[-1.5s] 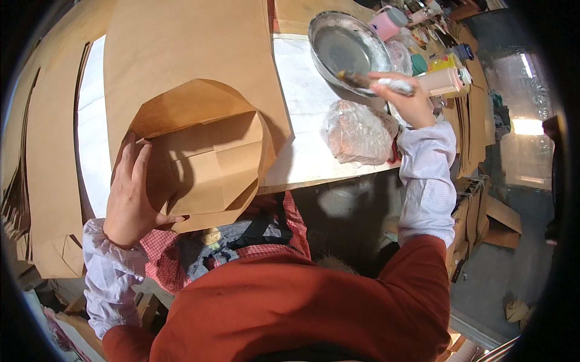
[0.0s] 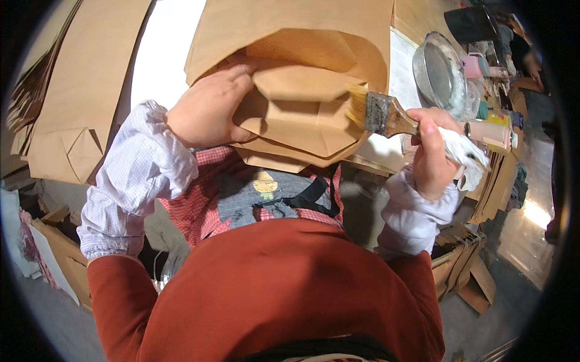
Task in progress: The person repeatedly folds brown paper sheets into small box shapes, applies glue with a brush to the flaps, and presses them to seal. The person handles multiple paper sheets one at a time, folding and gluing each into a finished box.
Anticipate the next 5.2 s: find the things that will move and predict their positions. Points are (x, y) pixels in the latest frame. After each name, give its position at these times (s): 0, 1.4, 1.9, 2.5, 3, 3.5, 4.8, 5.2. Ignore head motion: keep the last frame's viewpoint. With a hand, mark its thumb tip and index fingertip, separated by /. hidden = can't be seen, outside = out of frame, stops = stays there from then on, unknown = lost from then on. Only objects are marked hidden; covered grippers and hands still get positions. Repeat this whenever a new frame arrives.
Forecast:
glue brush with wrapped handle: (403, 122) (361, 121) (343, 48) (333, 53) (323, 70) (326, 160) (315, 183) (355, 37)
brown paper bag: (292, 54) (293, 54) (293, 58) (289, 58) (293, 51) (296, 56) (292, 62) (298, 36)
left hand: (242, 132)/(247, 84) (266, 69)/(248, 63) (280, 87)/(279, 81) (252, 66)/(233, 26) (255, 86)/(260, 47) (259, 80)/(267, 43) (256, 68)/(264, 54) (255, 68)/(264, 54)
right hand: (395, 112)/(389, 107) (361, 113)/(362, 121) (376, 64)/(356, 50) (367, 60)/(346, 52) (343, 76)/(321, 72) (325, 173)/(324, 160) (319, 185)/(317, 174) (351, 29)/(353, 38)

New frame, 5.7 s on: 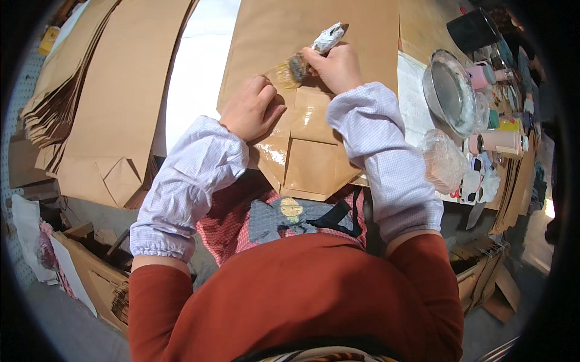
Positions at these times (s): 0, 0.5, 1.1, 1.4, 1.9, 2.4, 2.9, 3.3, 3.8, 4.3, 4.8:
glue brush with wrapped handle: (310, 57) (452, 147) stops
brown paper bag: (313, 63) (332, 67) (318, 73) (318, 88) (320, 103) (318, 95) (315, 94) (320, 83) (303, 20) (105, 83) (124, 88)
left hand: (280, 108)/(272, 96) (272, 103)/(270, 95) (251, 90)/(254, 84) (249, 113)/(264, 95) (241, 150)/(268, 141) (261, 126)/(259, 114) (286, 100)/(259, 103) (289, 148)/(288, 98) (309, 117)/(301, 105) (93, 167)/(93, 151) (100, 193)/(102, 168)
right hand: (305, 53)/(312, 59) (444, 159)/(448, 140) (364, 114)/(363, 107) (362, 145)/(351, 126) (356, 179)/(352, 163) (351, 148)/(358, 149) (337, 114)/(359, 126) (303, 153)/(320, 110) (349, 128)/(352, 105) (337, 117)/(336, 110) (343, 123)/(342, 113)

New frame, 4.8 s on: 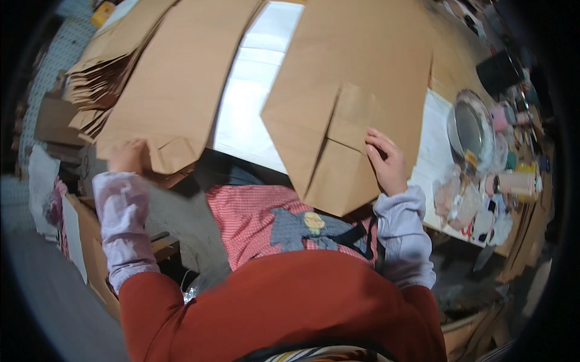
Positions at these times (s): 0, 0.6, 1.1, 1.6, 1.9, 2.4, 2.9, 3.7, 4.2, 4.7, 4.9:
glue brush with wrapped handle: (466, 176) (466, 176) (466, 176) (466, 176) (466, 176) (466, 176) (466, 176) (466, 176) (466, 176) (488, 166) (481, 149)
brown paper bag: (181, 77) (201, 74) stops
brown paper bag: (355, 81) (356, 100) (352, 105) (355, 104) (357, 106) (358, 107) (354, 109) (357, 98) (368, 94) (382, 91) (386, 88)
left hand: (134, 164)/(141, 143) (300, 107)/(298, 97) (313, 152)/(326, 120) (310, 112)/(312, 88) (332, 107)/(321, 87) (328, 96)/(330, 88) (338, 89)/(334, 86) (298, 138)/(313, 123) (316, 133)/(314, 124) (304, 166)/(310, 122) (291, 173)/(305, 125)
right hand: (372, 148)/(372, 139) (386, 142)/(393, 135) (340, 161)/(354, 124) (384, 141)/(387, 127) (391, 135)/(394, 125) (319, 133)/(325, 136) (345, 179)/(347, 156) (394, 182)/(389, 171) (397, 162)/(399, 157) (481, 168)/(483, 164) (482, 141)/(482, 145)

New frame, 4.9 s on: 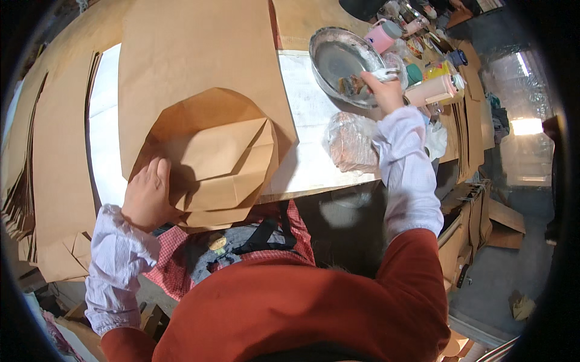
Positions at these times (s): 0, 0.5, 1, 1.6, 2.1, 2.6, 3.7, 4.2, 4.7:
glue brush with wrapped handle: (367, 81) (383, 89) (192, 143) (251, 160) (198, 164) (235, 152) (238, 104) (227, 114) (222, 119)
brown paper bag: (204, 91) (200, 88) (188, 107) (189, 112) (191, 116) (195, 108) (197, 109) (197, 122) (195, 111)
left hand: (178, 213)/(165, 164) (185, 213)/(164, 136) (200, 208)/(173, 131) (195, 197)/(176, 137) (189, 198)/(173, 180) (183, 157)/(179, 157) (196, 161)/(194, 143) (191, 170)/(174, 144) (183, 154)/(173, 125)
right hand: (365, 72)/(367, 76) (391, 83)/(385, 81) (189, 143)/(192, 147) (264, 147)/(272, 156) (218, 164)/(210, 153) (238, 144)/(241, 147) (266, 102)/(245, 98) (254, 106)/(236, 107) (241, 111)/(229, 110)

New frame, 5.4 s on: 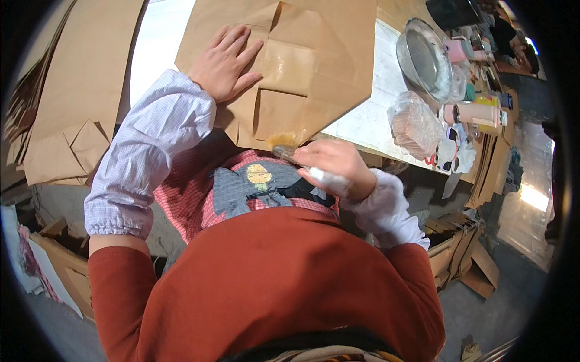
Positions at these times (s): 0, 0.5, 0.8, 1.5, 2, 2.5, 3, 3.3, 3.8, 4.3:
glue brush with wrapped handle: (304, 163) (282, 150) (339, 148) (347, 25) (289, 13) (427, 111) stops
brown paper bag: (283, 41) (278, 43) (280, 53) (285, 24) (284, 14) (294, 20) (285, 19) (286, 28) (285, 39) (284, 37)
left hand: (254, 69)/(257, 39) (251, 56)/(256, 44) (251, 54)/(255, 42) (248, 58)/(258, 44) (250, 60)/(242, 50) (240, 59)/(240, 49) (220, 44)/(225, 39) (219, 60)/(228, 48) (212, 101)/(241, 83) (236, 78)/(229, 74)
right hand: (305, 170)/(302, 159) (289, 161)/(281, 152) (326, 160)/(329, 146) (342, 19)/(342, 23) (287, 8)/(293, 13) (424, 129)/(425, 112) (338, 64)/(338, 62) (341, 90)/(333, 74) (341, 127)/(333, 105) (326, 100)/(331, 101)

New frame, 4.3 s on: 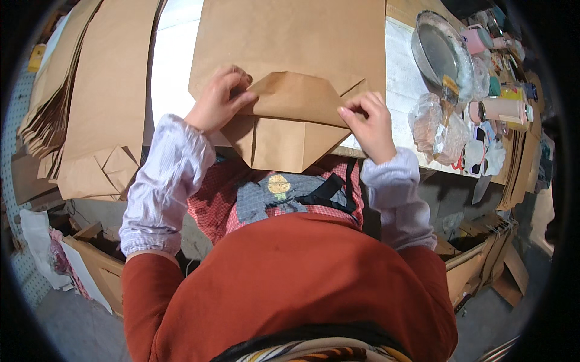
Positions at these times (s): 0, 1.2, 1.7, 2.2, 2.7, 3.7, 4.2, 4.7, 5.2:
brown paper bag: (290, 52) outside (99, 56) (107, 94) (107, 88) stops
brown paper bag: (281, 147) (281, 147) (281, 147) (281, 147) (292, 44) (287, 53) (287, 46) (290, 45) (286, 49)
left hand: (251, 96)/(244, 92) (314, 99)/(311, 81) (99, 123)/(96, 102) (106, 188)/(104, 166) (243, 75)/(230, 65) (271, 121)/(259, 70) (247, 71)/(246, 45) (248, 73)/(251, 61) (269, 40)/(267, 35)
right hand: (342, 111)/(349, 111) (344, 86)/(356, 59) (321, 91)/(319, 82) (320, 95)/(320, 84) (341, 86)/(351, 71) (287, 127)/(297, 77) (339, 74)/(337, 64) (282, 79)/(283, 72) (290, 62)/(295, 53)

